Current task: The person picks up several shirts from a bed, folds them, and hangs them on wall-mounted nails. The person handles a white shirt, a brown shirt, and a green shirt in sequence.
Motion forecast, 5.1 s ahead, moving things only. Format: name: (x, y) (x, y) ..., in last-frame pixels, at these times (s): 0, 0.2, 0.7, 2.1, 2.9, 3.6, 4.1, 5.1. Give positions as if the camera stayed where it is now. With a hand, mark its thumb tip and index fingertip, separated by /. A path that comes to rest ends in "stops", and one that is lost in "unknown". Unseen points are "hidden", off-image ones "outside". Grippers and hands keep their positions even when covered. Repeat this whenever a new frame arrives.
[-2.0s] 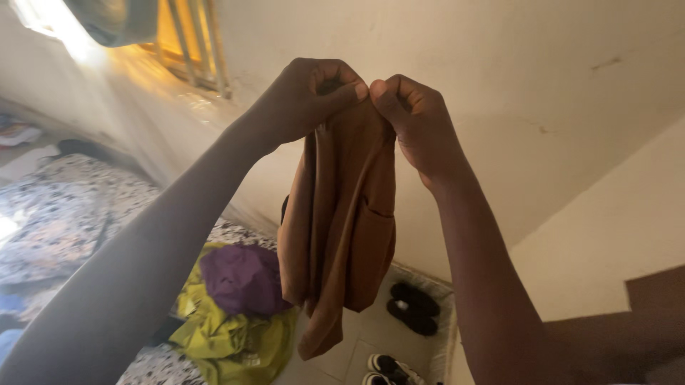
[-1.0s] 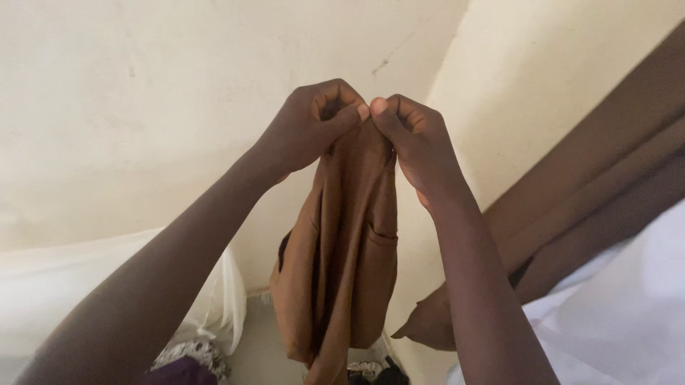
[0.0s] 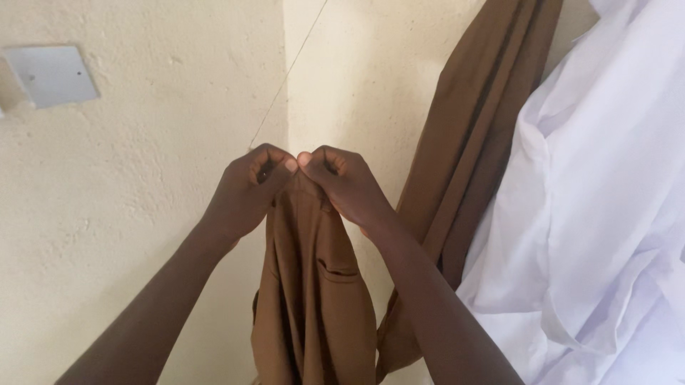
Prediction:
brown trousers: (310, 294) (311, 283) (343, 236) (379, 135) (431, 118) (453, 109) (440, 122) (411, 130)
brown shirt: (471, 150) (471, 150) (471, 150) (471, 150) (530, 92) (581, 43) (543, 119) (485, 159)
left hand: (294, 160)/(294, 174) (299, 153)/(305, 167) (356, 106)/(352, 121) outside outside outside outside outside
right hand: (302, 158)/(305, 181) (308, 149)/(309, 173) (364, 102)/(360, 125) outside/(412, 5) outside outside outside (492, 16)/(511, 1)

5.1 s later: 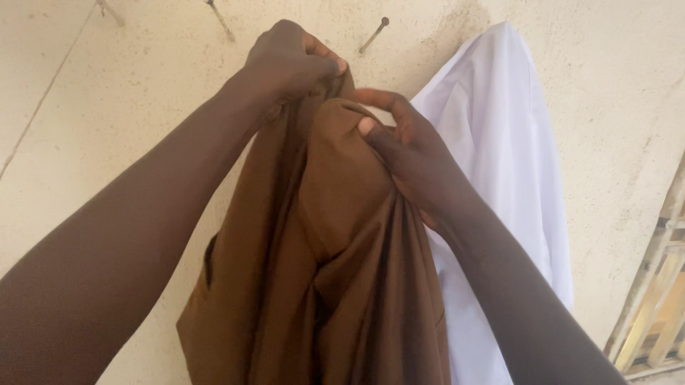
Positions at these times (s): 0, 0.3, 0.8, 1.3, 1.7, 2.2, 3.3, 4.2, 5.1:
brown trousers: (257, 251) (282, 229) (305, 204) (310, 214) (314, 214) (273, 382) stops
brown shirt: (369, 262) (386, 239) (407, 205) (411, 218) (412, 218) (399, 209) (418, 210) (362, 204) (364, 220)
left hand: (338, 68)/(327, 70) (377, 44)/(369, 46) outside (380, 32)/(365, 21) (383, 17)/(363, 34) (380, 24)/(402, 53) (400, 22)/(425, 50) outside/(362, 6) (339, 70)/(329, 70)
right hand: (364, 124)/(357, 104) (367, 76)/(366, 66) (413, 27)/(405, 30) (402, 63)/(394, 69) (418, 50)/(412, 54) (433, 29)/(404, 27) outside outside (416, 58)/(403, 50)

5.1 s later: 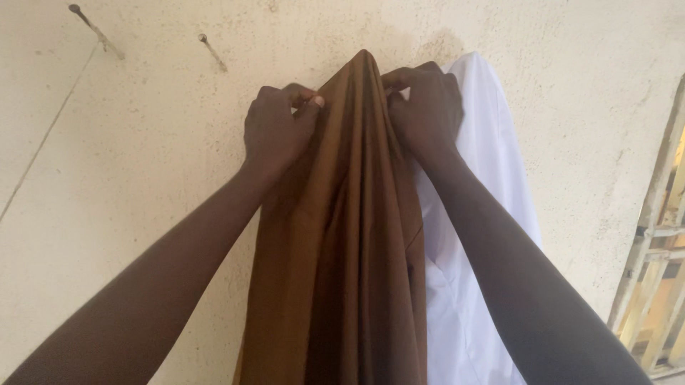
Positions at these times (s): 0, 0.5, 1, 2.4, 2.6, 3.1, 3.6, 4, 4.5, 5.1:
brown shirt: (348, 235) (342, 249) (343, 279) (364, 353) (349, 339) outside stops
left hand: (321, 98)/(313, 97) (305, 154)/(314, 161) (315, 242)/(314, 188) outside/(303, 312) (313, 379)/(302, 334) outside/(367, 350) outside/(429, 361) outside/(483, 377) outside/(514, 374) outside
right hand: (392, 87)/(380, 79) (367, 130)/(362, 127) (354, 237)/(384, 179) (376, 325)/(407, 274) (370, 338)/(371, 291) (435, 356)/(439, 308) outside/(498, 337) outside/(559, 367) outside outside

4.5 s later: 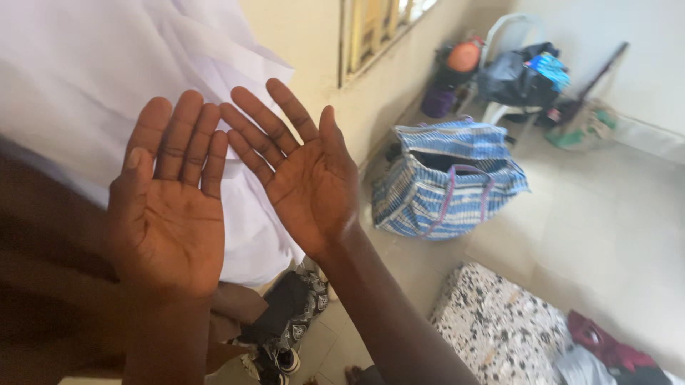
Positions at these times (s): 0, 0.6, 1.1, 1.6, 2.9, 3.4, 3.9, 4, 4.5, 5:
left hand: (133, 156)/(162, 103) (218, 170)/(254, 128) (330, 155)/(357, 121) (497, 151)/(505, 128) outside (681, 319)/outside outside outside outside outside
right hand: (334, 107)/(267, 81) (390, 163)/(339, 127) (474, 169)/(426, 133) (603, 185)/(557, 149) outside outside outside outside outside outside

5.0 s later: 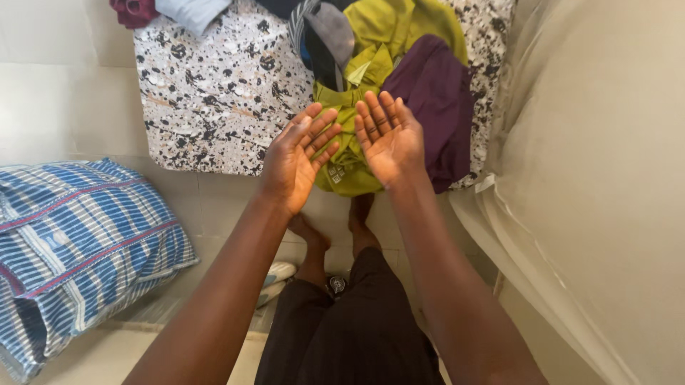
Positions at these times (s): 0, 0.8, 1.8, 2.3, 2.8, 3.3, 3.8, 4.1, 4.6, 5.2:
green garment with pockets: (362, 77) (362, 77) (352, 93) (361, 90) (332, 161) (263, 147) (254, 238) (267, 242) (258, 252) (219, 279)
left hand: (305, 121)/(318, 107) (326, 106)/(334, 103) (306, 129)/(314, 121) (297, 152)/(306, 131) (307, 166)/(301, 142) outside outside outside outside outside
right hand: (401, 101)/(384, 94) (355, 85)/(352, 83) (320, 119)/(328, 117) (327, 124)/(348, 106) (306, 153)/(315, 128) (272, 193)/(284, 171) outside outside/(152, 372) outside outside

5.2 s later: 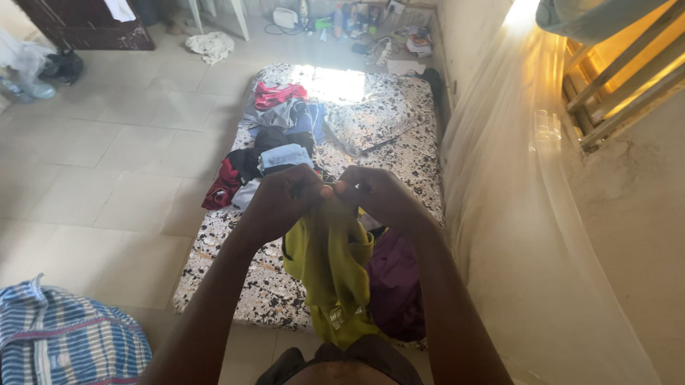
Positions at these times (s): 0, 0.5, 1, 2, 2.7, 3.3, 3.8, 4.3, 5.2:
green garment with pockets: (330, 257) (299, 257) (322, 264) (424, 279) (379, 308) outside outside outside outside
left hand: (326, 191)/(318, 193) (306, 186)/(306, 182) (351, 196)/(351, 190) (459, 212)/(454, 212) (440, 261)/(434, 262) outside outside outside outside
right hand: (340, 188)/(344, 196) (320, 181)/(326, 188) (369, 194)/(369, 207) (476, 218)/(475, 222) (448, 273)/(447, 278) outside outside outside outside

